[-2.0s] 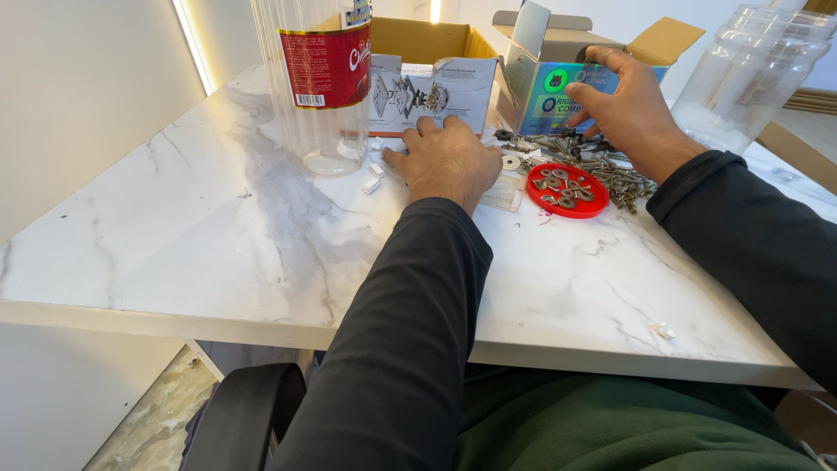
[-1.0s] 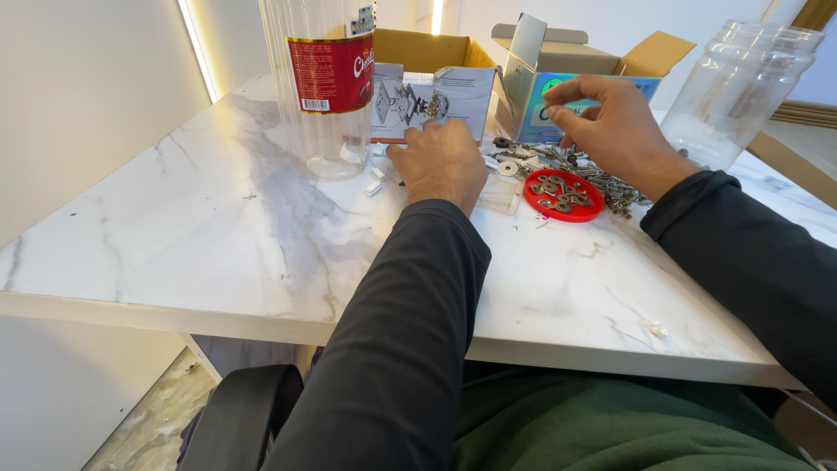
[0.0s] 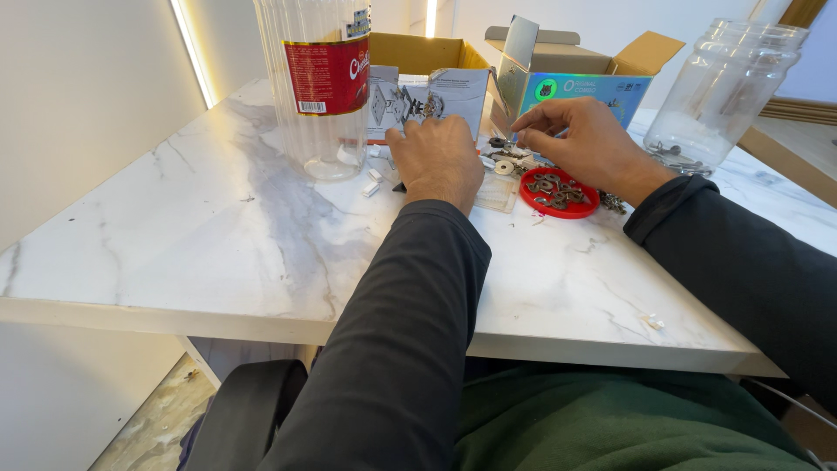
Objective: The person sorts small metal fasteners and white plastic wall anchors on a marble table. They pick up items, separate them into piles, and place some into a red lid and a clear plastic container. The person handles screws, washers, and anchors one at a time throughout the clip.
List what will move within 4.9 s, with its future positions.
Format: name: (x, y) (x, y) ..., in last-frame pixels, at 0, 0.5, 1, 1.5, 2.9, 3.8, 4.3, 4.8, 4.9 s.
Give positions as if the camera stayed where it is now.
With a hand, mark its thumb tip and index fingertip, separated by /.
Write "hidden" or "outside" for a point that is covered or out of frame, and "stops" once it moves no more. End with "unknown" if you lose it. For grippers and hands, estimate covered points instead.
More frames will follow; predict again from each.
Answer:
orange-tipped metal connector: hidden hidden (488, 158) (494, 150) (553, 74) (668, 17) (543, 39) (564, 57) (548, 68)
left hand: (460, 158)/(456, 150) (463, 145)/(468, 143) (463, 157)/(465, 152) (472, 145)/(477, 139) (541, 114)/(533, 84) (551, 112)/(547, 96) (486, 95)/(464, 39) (465, 131)/(444, 108) (475, 139)/(441, 130)
right hand: (524, 137)/(518, 134) (542, 141)/(533, 135) (540, 145)/(533, 141) (544, 144)/(536, 139) (561, 85)/(564, 68) (684, 18)/(692, 15) (569, 36)/(552, 27) (565, 65)/(566, 48) (560, 70)/(565, 50)

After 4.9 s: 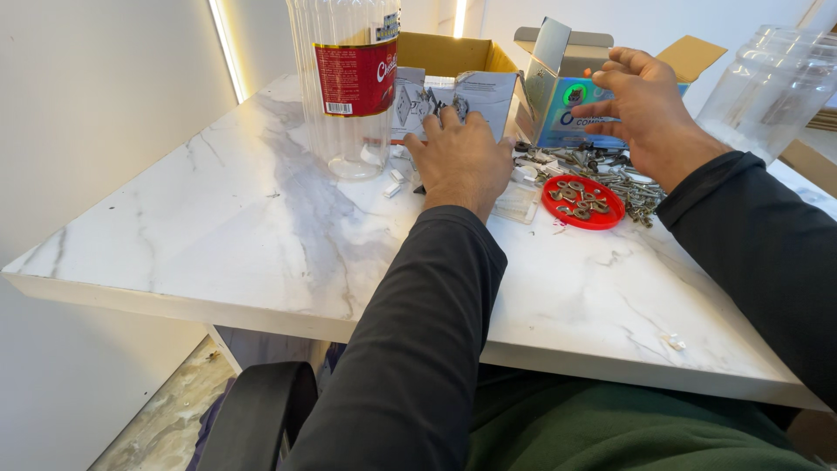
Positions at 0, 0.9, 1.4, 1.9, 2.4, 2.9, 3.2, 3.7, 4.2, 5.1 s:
left hand: (509, 140)/(474, 130) (537, 133)/(518, 139) (504, 80)/(503, 113) (448, 59)/(497, 80) (434, 58)/(490, 79) (447, 43)/(487, 85) (465, 41)/(494, 86) (472, 46)/(495, 89) (480, 60)/(495, 91) (482, 66)/(497, 92)
right hand: (600, 74)/(606, 54) (567, 144)/(558, 137) (511, 192)/(513, 169) (512, 177)/(502, 170) (481, 205)/(474, 159) (480, 184)/(478, 173) (478, 200)/(475, 184) (486, 200)/(473, 191) (488, 188)/(478, 181) (488, 203)/(476, 196)

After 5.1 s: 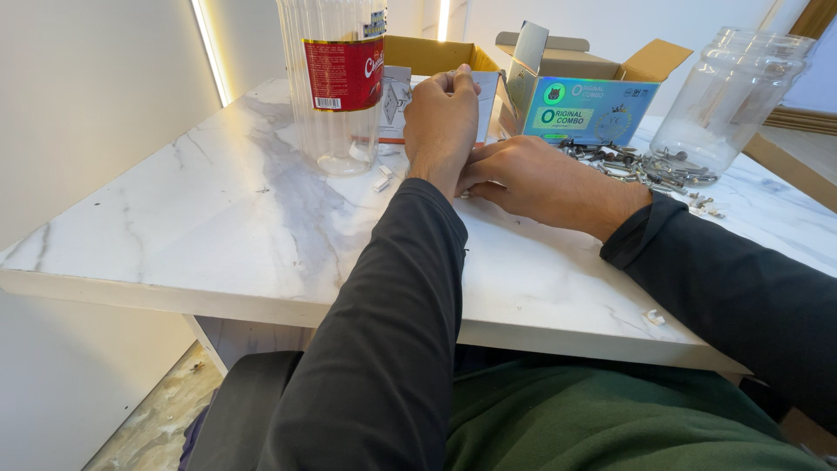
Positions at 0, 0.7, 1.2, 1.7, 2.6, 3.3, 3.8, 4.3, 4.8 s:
white plastic anchor: hidden hidden (490, 62) (488, 38) hidden hidden hidden hidden hidden
white plastic anchor: hidden hidden (531, 118) (531, 114) (564, 112) (570, 95) (570, 84) (561, 77) (576, 65)
left hand: (461, 69)/(477, 94) (523, 107)/(511, 110) (500, 72)/(489, 44) (488, 51)/(489, 23) (491, 57)/(488, 55) (582, 109)/(561, 94) (571, 89)/(563, 87) (556, 76)/(552, 76) (522, 98)/(522, 99)
right hand: (472, 200)/(460, 194) (520, 117)/(514, 109) (534, 104)/(538, 91) (537, 101)/(541, 89) (573, 97)/(577, 86) (579, 90)/(592, 76) (585, 84)/(593, 74) (575, 83)/(571, 79) (586, 74)/(580, 65)

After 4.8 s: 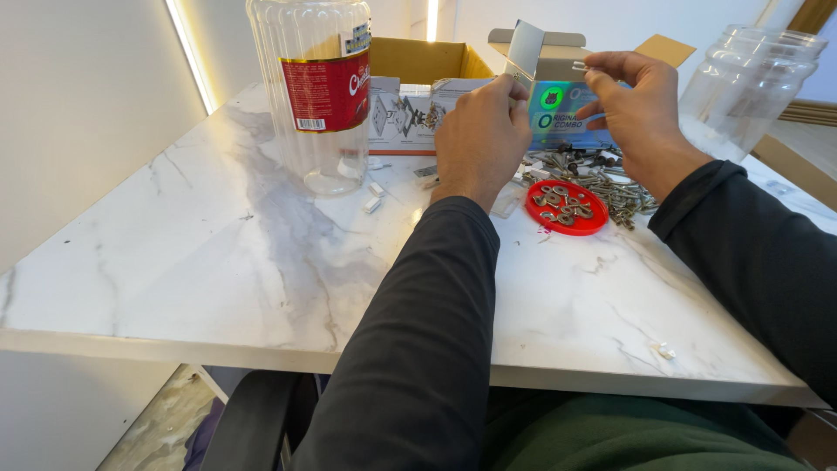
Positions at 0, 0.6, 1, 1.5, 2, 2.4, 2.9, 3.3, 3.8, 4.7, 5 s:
white plastic clip: hidden hidden hidden hidden (520, 141) (531, 131) (527, 120) (519, 103) (524, 76) (525, 73) (544, 65)
left hand: (521, 104)/(521, 105) (480, 111)/(481, 108) (491, 156)/(495, 139) (486, 153)/(494, 147) (504, 150)/(509, 145) (530, 151)/(513, 138) (512, 130)/(508, 120) (511, 103)/(509, 99) (513, 71)/(517, 72) (521, 82)/(517, 71) (543, 101)/(547, 73)
right hand: (590, 76)/(583, 65) (574, 90)/(576, 71) (516, 162)/(520, 151) (502, 187)/(507, 167) (517, 162)/(524, 137) (525, 151)/(523, 126) (526, 129)/(523, 123) (518, 117)/(523, 112) (519, 89)/(527, 85) (526, 85)/(522, 70) (547, 77)/(545, 60)

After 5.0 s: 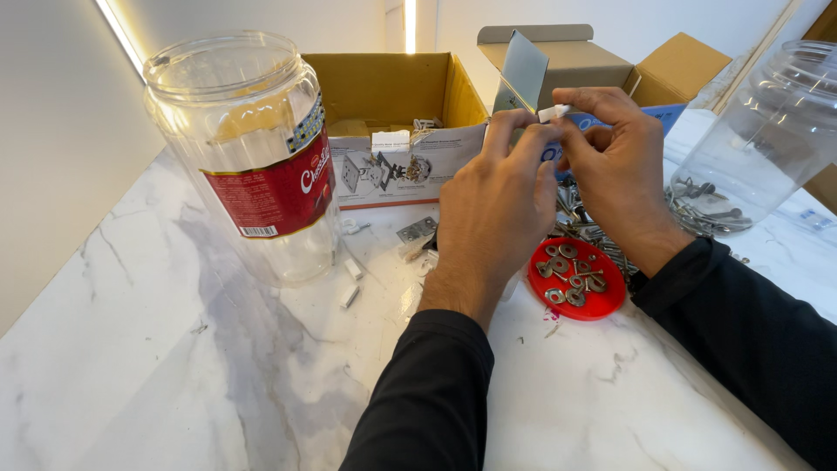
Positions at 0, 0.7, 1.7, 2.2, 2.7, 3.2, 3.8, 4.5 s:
white plastic clip: (553, 113) (575, 105) hidden hidden hidden hidden hidden hidden
left hand: (553, 169)/(558, 132) (568, 197)/(568, 151) (564, 177)/(551, 136) (574, 181)/(555, 179) (568, 189)/(547, 193) (551, 188)/(529, 196) (547, 197)/(529, 199) (556, 232)/(566, 223)
right hand: (557, 121)/(554, 96) (586, 103)/(596, 100) (589, 131)/(597, 102) (569, 133)/(579, 122) (535, 130)/(553, 130) (542, 134)/(553, 130) (579, 134)/(588, 120) (589, 210)/(581, 208)

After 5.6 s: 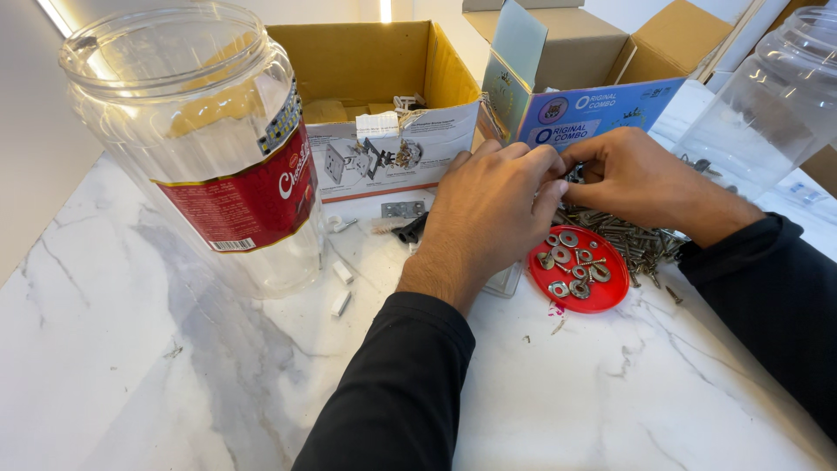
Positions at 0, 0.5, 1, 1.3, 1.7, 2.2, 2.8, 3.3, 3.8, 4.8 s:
thin metal pin: hidden hidden hidden hidden hidden hidden (539, 165) (568, 127) (551, 153) hidden
left hand: (555, 189)/(549, 180) (519, 187)/(528, 180) (532, 196)/(534, 187) (535, 198)/(534, 194) (536, 199)/(531, 193) (534, 198)/(532, 197) (529, 176)/(538, 159) (525, 164)/(527, 130) (550, 161)/(545, 154) (436, 88)/(418, 70)
right hand: (556, 194)/(546, 177) (569, 239)/(577, 235) (548, 199)/(545, 180) (546, 195)/(540, 180) (544, 204)/(536, 185) (543, 200)/(540, 187) (546, 175)/(545, 156) (565, 141)/(558, 123) (565, 148)/(549, 146) (558, 163)/(546, 157)

